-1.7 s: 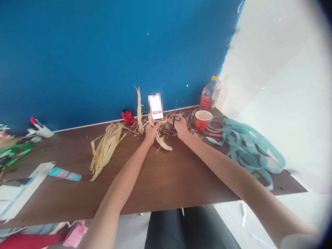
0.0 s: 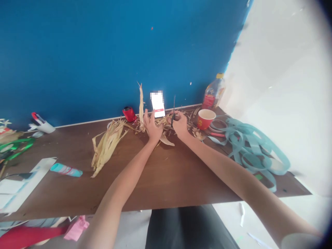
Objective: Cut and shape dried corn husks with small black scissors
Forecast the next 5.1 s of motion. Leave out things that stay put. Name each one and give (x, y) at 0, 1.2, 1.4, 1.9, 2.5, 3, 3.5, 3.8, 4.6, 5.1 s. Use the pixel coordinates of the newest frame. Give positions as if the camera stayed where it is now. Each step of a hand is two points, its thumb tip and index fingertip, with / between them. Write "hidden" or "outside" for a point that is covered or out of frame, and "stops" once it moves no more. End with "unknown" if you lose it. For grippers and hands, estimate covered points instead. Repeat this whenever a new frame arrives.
small black scissors: (174, 114) (171, 116) (170, 118) (165, 123) (164, 123) (164, 124) (163, 124) (164, 125) (169, 121) (172, 118)
small strip of corn husk: (157, 123) (161, 120) (162, 121) (158, 118) (155, 117) (155, 116) (154, 114) (154, 115) (156, 117) (164, 121)
left hand: (163, 121)/(156, 111) (162, 119)/(162, 122) (164, 119)/(163, 122) (159, 117)/(160, 122) (157, 117)/(157, 119) (157, 117)/(156, 119) (155, 117)/(155, 118) (153, 118)/(155, 117) (158, 119)/(156, 119) (165, 122)/(163, 123)
right hand: (168, 118)/(170, 114) (167, 121)/(168, 116) (165, 123)/(167, 118) (166, 129)/(163, 124) (166, 129)/(163, 125) (166, 130)/(163, 126) (168, 131)/(163, 127) (168, 131)/(163, 128) (169, 127)/(167, 121) (170, 123)/(170, 116)

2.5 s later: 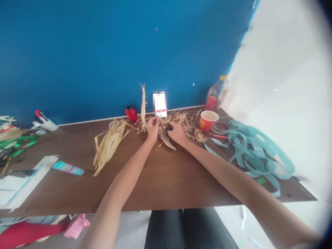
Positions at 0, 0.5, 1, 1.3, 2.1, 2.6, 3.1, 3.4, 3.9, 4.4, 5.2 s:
small black scissors: (166, 124) (166, 124) (165, 125) (166, 126) (171, 122) (174, 119) (174, 120) (171, 123) (167, 124) stops
small strip of corn husk: (157, 117) (157, 116) (156, 114) (157, 115) (158, 117) (167, 121) (169, 123) (162, 122) (160, 120) (159, 119) hidden
left hand: (160, 118)/(159, 119) (159, 118)/(158, 119) (158, 118)/(158, 118) (156, 118)/(157, 118) (160, 119)/(158, 120) (167, 122)/(165, 124) (171, 126)/(170, 129) (162, 119)/(163, 124) (161, 118)/(161, 124) (160, 119)/(159, 125) unknown
right hand: (168, 130)/(165, 126) (168, 131)/(165, 126) (170, 131)/(165, 127) (170, 131)/(165, 128) (171, 127)/(169, 121) (172, 123)/(173, 116) (172, 123)/(172, 117) (170, 127)/(168, 122) (167, 129)/(165, 126) stops

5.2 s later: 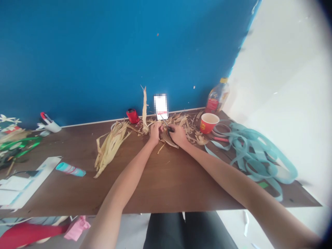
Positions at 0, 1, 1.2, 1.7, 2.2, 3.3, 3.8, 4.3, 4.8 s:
small black scissors: (168, 127) (174, 123) (173, 125) (168, 128) (167, 128) (176, 123) stops
small strip of corn husk: hidden (169, 124) (165, 123) (160, 122) (159, 120) (165, 123) (170, 123) stops
right hand: (171, 132)/(166, 129) (172, 128)/(172, 121) (171, 128)/(170, 123) (169, 132)/(166, 128) (170, 133)/(167, 130) (172, 126)/(172, 121) stops

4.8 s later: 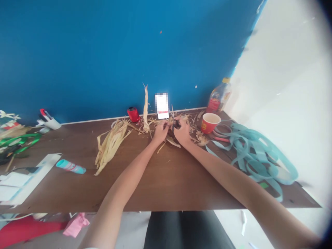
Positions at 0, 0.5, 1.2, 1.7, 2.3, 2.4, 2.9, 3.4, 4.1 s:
small black scissors: (174, 122) (174, 122) (170, 125) (168, 126) stops
small strip of corn husk: (169, 122) (168, 123) (162, 122) stops
left hand: (169, 124)/(170, 126) (170, 123)/(169, 124) (164, 120)/(163, 122) stops
right hand: (174, 127)/(174, 119) (173, 126)/(174, 119) (172, 130)/(170, 126) (171, 131)/(168, 128) stops

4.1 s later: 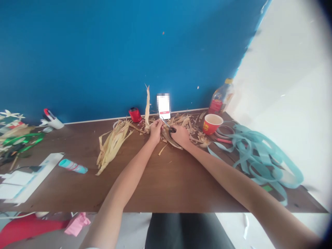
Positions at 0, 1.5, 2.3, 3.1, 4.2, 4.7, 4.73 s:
small black scissors: (169, 127) (171, 125) (169, 127) (169, 128) (177, 122) stops
right hand: (172, 132)/(169, 128) (174, 131)/(170, 128) (172, 132)/(169, 129) (173, 132)/(169, 129) (175, 127)/(175, 121) stops

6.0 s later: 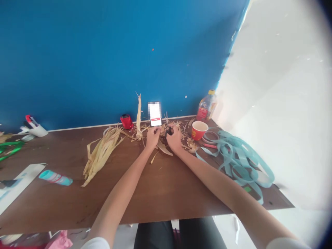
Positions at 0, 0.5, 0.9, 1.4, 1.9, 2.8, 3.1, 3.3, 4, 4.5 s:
small black scissors: (169, 129) (171, 128) (171, 127) (170, 128) (166, 132) (161, 132) stops
small strip of corn husk: (160, 129) (165, 129) (165, 129) (164, 129) (158, 129) (156, 128) (158, 129) (157, 129) (156, 128) (154, 127)
left hand: (161, 128)/(162, 130) (163, 131)/(165, 134) (164, 132)/(164, 133) (164, 131)/(164, 133) (157, 127)/(158, 131) (156, 128)/(155, 129) (159, 128)/(158, 130) (158, 128)/(158, 130) (157, 128)/(157, 130) (155, 127)/(153, 129)
right hand: (167, 132)/(167, 126) (167, 131)/(169, 124) (169, 132)/(170, 124) (167, 131)/(169, 124) (164, 135)/(162, 131) (162, 137)/(160, 133) stops

